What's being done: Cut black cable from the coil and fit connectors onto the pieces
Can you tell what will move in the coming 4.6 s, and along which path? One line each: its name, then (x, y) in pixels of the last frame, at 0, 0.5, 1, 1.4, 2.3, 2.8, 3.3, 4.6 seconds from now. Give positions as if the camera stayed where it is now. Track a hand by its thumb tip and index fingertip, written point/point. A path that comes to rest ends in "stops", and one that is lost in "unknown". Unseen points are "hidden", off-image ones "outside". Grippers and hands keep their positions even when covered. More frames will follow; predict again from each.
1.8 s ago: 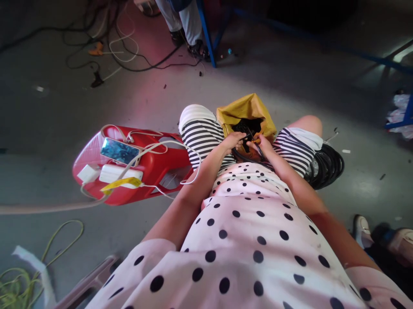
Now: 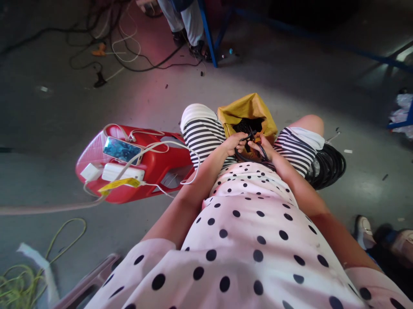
black-handled scissors: (257, 145) (259, 143) (260, 140) (256, 141) (254, 150) (254, 149) (254, 146) (264, 133)

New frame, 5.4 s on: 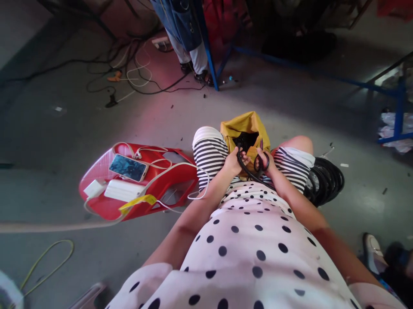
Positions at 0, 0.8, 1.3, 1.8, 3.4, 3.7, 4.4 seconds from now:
black-handled scissors: (262, 155) (256, 160) (256, 154) (254, 158) hidden hidden (253, 155)
black cable: (240, 160) (231, 160) (229, 164) (234, 162) (232, 168) (231, 165) (231, 164)
left hand: (239, 145)/(241, 149) (240, 142)/(238, 142) (237, 138)/(233, 145) (246, 143)/(241, 145) (248, 154)/(244, 155) (245, 149)/(243, 151) (241, 146)/(242, 148)
right hand: (255, 145)/(258, 154) (245, 162)/(252, 155) (248, 156)/(250, 150) (241, 162)/(248, 151) unknown

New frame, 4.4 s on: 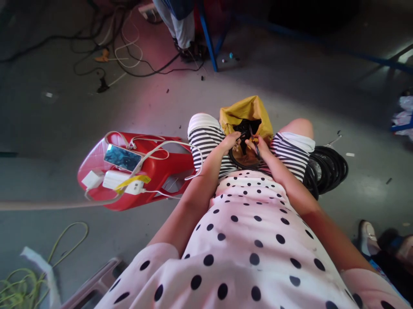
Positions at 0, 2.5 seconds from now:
left hand: (242, 134)/(243, 137) (247, 142)/(246, 141)

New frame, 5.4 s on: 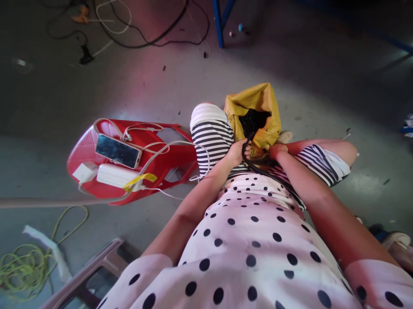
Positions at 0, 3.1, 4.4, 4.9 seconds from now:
black cable: (245, 156) (240, 153) (240, 144) (239, 147)
left hand: (248, 139)/(248, 142) (251, 136)/(252, 139) (241, 127)/(247, 133) (248, 132)/(249, 137)
right hand: (265, 158)/(269, 152) (247, 139)/(257, 145) (256, 138)/(259, 145) unknown

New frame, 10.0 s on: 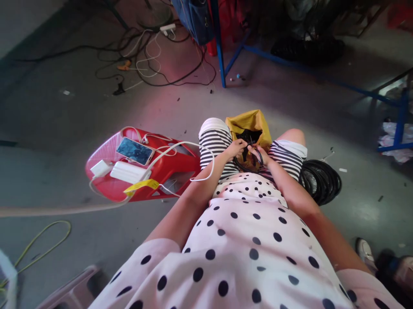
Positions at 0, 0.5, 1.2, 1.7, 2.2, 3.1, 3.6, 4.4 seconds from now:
left hand: (249, 144)/(245, 146) (249, 143)/(244, 145) (239, 143)/(237, 146) (247, 144)/(243, 146) (246, 147)/(245, 148) (244, 142)/(247, 141) (243, 143)/(241, 145) (246, 147)/(246, 149)

